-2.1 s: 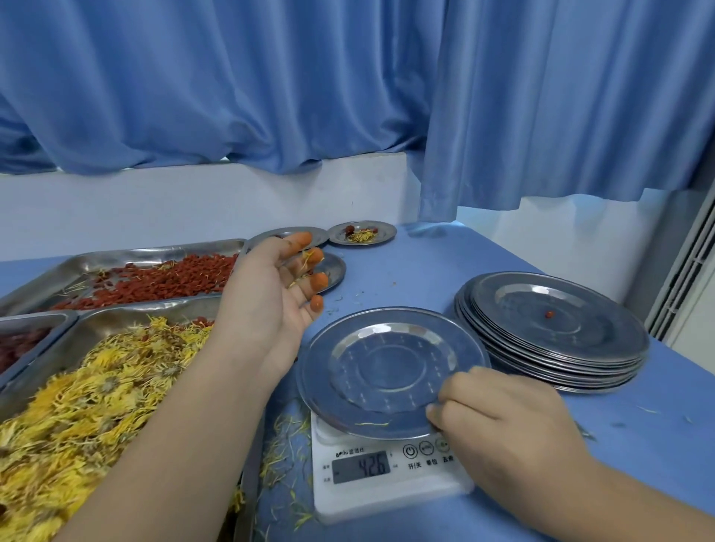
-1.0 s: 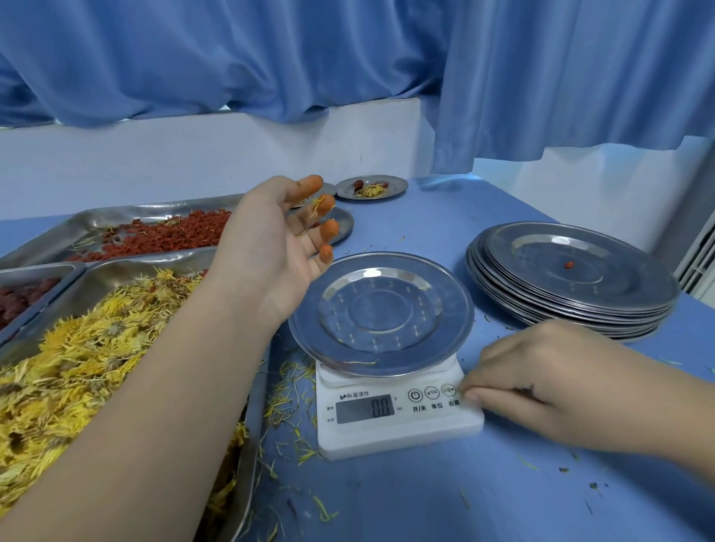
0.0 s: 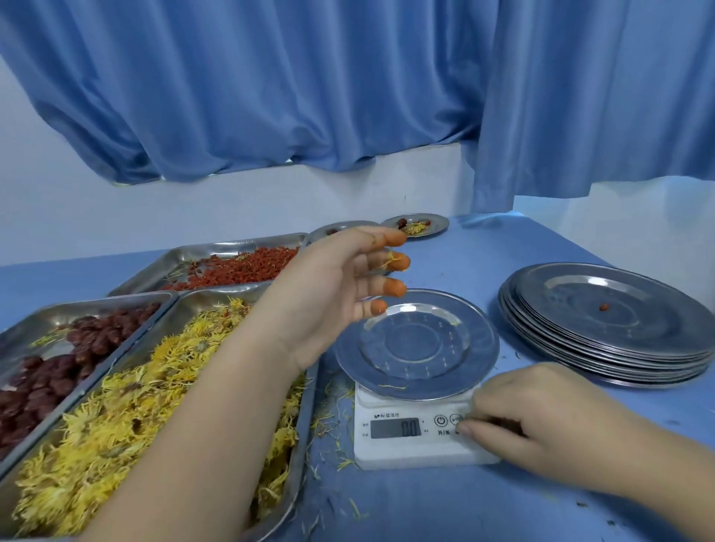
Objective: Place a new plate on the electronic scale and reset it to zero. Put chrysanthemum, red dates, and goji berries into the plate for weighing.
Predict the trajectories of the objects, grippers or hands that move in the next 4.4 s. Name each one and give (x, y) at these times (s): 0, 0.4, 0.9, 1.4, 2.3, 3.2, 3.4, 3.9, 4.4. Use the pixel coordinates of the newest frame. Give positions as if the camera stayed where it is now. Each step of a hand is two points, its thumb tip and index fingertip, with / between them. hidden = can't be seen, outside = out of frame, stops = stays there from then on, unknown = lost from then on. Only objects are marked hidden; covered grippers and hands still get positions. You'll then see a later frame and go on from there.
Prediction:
pinch of yellow chrysanthemums: hidden hidden hidden (251, 331) (241, 331) (240, 339) (240, 338) (363, 302) (415, 336)
left hand: (377, 238)/(405, 239) (226, 292)/(253, 294) (270, 447)/(298, 403) (268, 342)/(272, 326) (246, 343)/(259, 318) (253, 361)/(252, 327) (255, 355)/(260, 329) (380, 306)/(383, 278) (422, 282)/(419, 288)
right hand: (463, 427)/(506, 429) (454, 434)/(499, 445) (447, 443)/(494, 455) (451, 429)/(500, 440) (464, 409)/(522, 425) (467, 404)/(531, 419) (466, 404)/(530, 419) (470, 400)/(529, 416) (478, 394)/(538, 409)

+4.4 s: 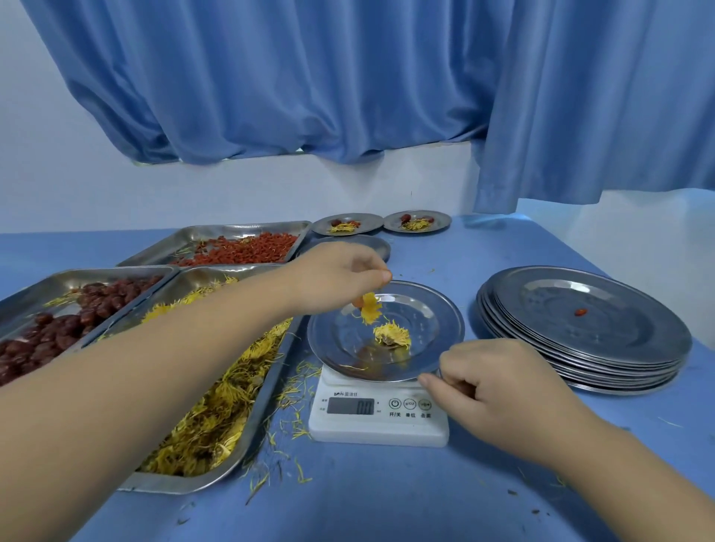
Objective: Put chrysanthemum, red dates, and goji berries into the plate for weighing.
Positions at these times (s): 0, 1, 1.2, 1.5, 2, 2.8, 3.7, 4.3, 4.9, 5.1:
dried red date: hidden hidden hidden hidden hidden hidden (313, 286) (348, 316) stops
left hand: (391, 271)/(391, 278) (372, 284)/(381, 258) (351, 255)/(362, 261) (269, 269)/(287, 278) (72, 269)/(82, 285) (60, 341)/(84, 344) (312, 300)/(327, 291) (306, 266)/(307, 264) (254, 238)/(255, 238) (251, 244)/(264, 243)
right hand: (425, 379)/(477, 397) (426, 377)/(476, 397) (421, 376)/(470, 401) (390, 375)/(433, 401) (266, 381)/(276, 390) (251, 392)/(264, 415) (398, 291)/(385, 298) (363, 245)/(359, 258) (355, 244)/(362, 262) (356, 251)/(364, 265)

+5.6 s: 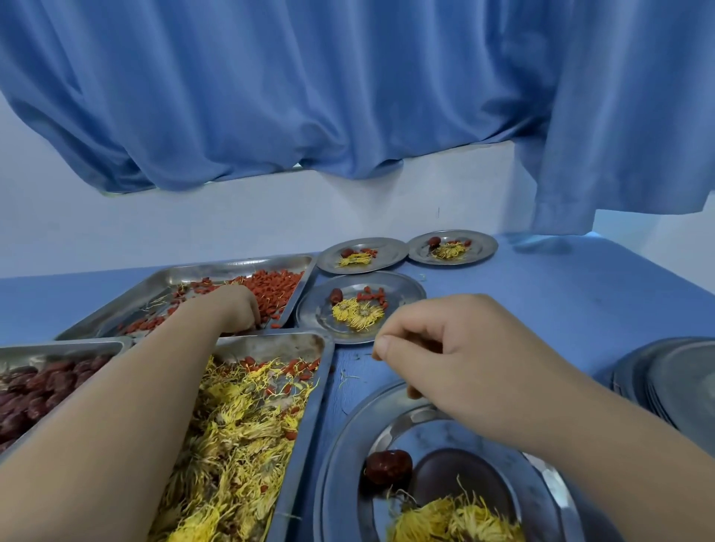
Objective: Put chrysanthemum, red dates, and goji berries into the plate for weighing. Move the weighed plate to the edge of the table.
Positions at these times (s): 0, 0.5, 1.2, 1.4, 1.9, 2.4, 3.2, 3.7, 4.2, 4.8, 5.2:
round steel plate: (460, 497) (460, 497) (460, 497) (460, 497) (460, 497) (460, 497) (460, 497) (460, 497) (473, 519) (471, 363) (474, 288)
pinch of yellow chrysanthemums: (455, 523) (455, 523) (455, 523) (455, 523) (455, 523) (455, 523) (455, 523) (455, 523) (455, 523) (456, 374) (458, 296)
dried red date: (388, 466) (388, 466) (388, 466) (388, 466) (388, 466) (388, 466) (388, 466) (388, 466) (388, 466) (413, 344) (435, 277)
pinch of red goji berries: hidden (242, 313) (336, 322) (408, 380) (445, 429) (445, 444) (445, 444) (445, 444) (445, 444) (458, 332) (472, 279)
left hand: (241, 316)/(261, 319) (237, 306)/(249, 302) (332, 327)/(347, 308) (411, 389)/(426, 368) (472, 401)/(475, 401) (432, 417)/(474, 406) (426, 416)/(459, 389) (313, 454)/(355, 411) (248, 463)/(287, 422) (130, 472)/(231, 401) (95, 477)/(236, 370)
right hand: (377, 335)/(389, 365) (379, 328)/(386, 362) (439, 254)/(438, 289) (473, 226)/(463, 261) (532, 189)/(516, 231) (597, 244)/(594, 299) outside outside outside (585, 427)/(583, 409) (521, 310)/(523, 289)

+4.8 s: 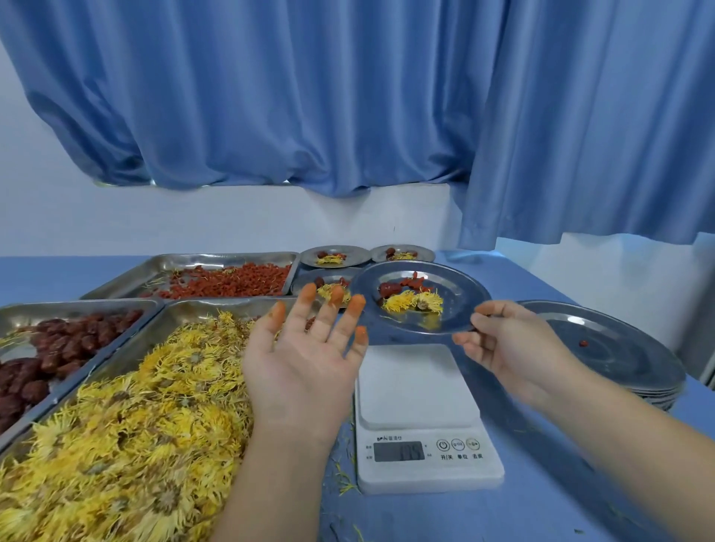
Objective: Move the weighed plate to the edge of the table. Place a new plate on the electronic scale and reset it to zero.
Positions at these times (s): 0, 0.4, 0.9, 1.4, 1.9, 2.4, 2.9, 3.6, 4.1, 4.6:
round steel plate: (420, 296) (421, 270) (426, 276) (430, 280) stops
round steel plate: (592, 344) (592, 344) (592, 344) (592, 344) (592, 344) (588, 342) (584, 340) (470, 374) (450, 395) (440, 387)
pinch of yellow chrysanthemums: (412, 302) (412, 275) (416, 279) (419, 282) stops
dried red date: (389, 289) (398, 264) (408, 268) (418, 272) (423, 275) stops
pinch of red goji berries: (413, 283) (421, 265) (430, 272) (437, 279) stops
single red goji berry: (583, 343) (583, 343) (583, 343) (583, 343) (583, 343) (583, 343) (536, 350) (460, 362) (434, 380) (413, 371)
left hand: (290, 297)/(323, 281) (278, 297)/(321, 271) (257, 298)/(300, 271) (271, 294)/(321, 268) (320, 299)/(364, 283) (332, 303)/(371, 288) (335, 305)/(371, 289) (452, 369)/(453, 337) (451, 382)/(456, 368) (428, 377)/(438, 363)
right hand: (471, 321)/(470, 312) (447, 282)/(449, 271) unknown

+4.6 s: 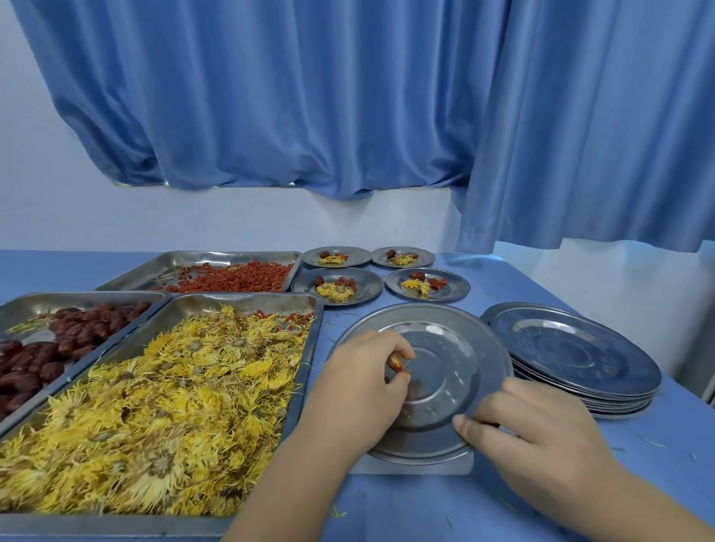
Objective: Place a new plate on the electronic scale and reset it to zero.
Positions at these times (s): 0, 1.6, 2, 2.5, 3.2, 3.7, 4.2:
round steel plate: (419, 379) hidden (410, 331) (401, 346) (396, 360) stops

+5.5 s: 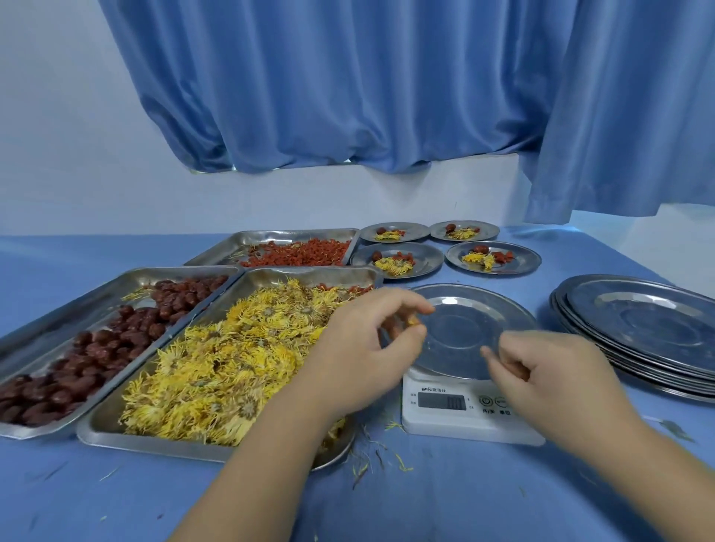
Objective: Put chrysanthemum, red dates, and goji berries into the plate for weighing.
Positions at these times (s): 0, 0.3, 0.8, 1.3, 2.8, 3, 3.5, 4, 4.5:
yellow chrysanthemum flower: hidden hidden hidden (307, 289) (451, 329) stops
left hand: (419, 326)/(437, 313) (327, 285)/(342, 282) (313, 305)/(324, 287) (317, 301)/(319, 284) (428, 267)/(432, 282) (358, 281)/(368, 282) (156, 298)/(170, 295) (163, 326)/(174, 319) (315, 275)/(324, 275)
right hand: (483, 361)/(534, 377) (484, 366)/(545, 382) (477, 379)/(535, 388) (479, 374)/(541, 386) (484, 361)/(546, 382) (433, 366)/(434, 367) (351, 375)/(344, 361) (352, 368)/(350, 375) (438, 318)/(424, 321)

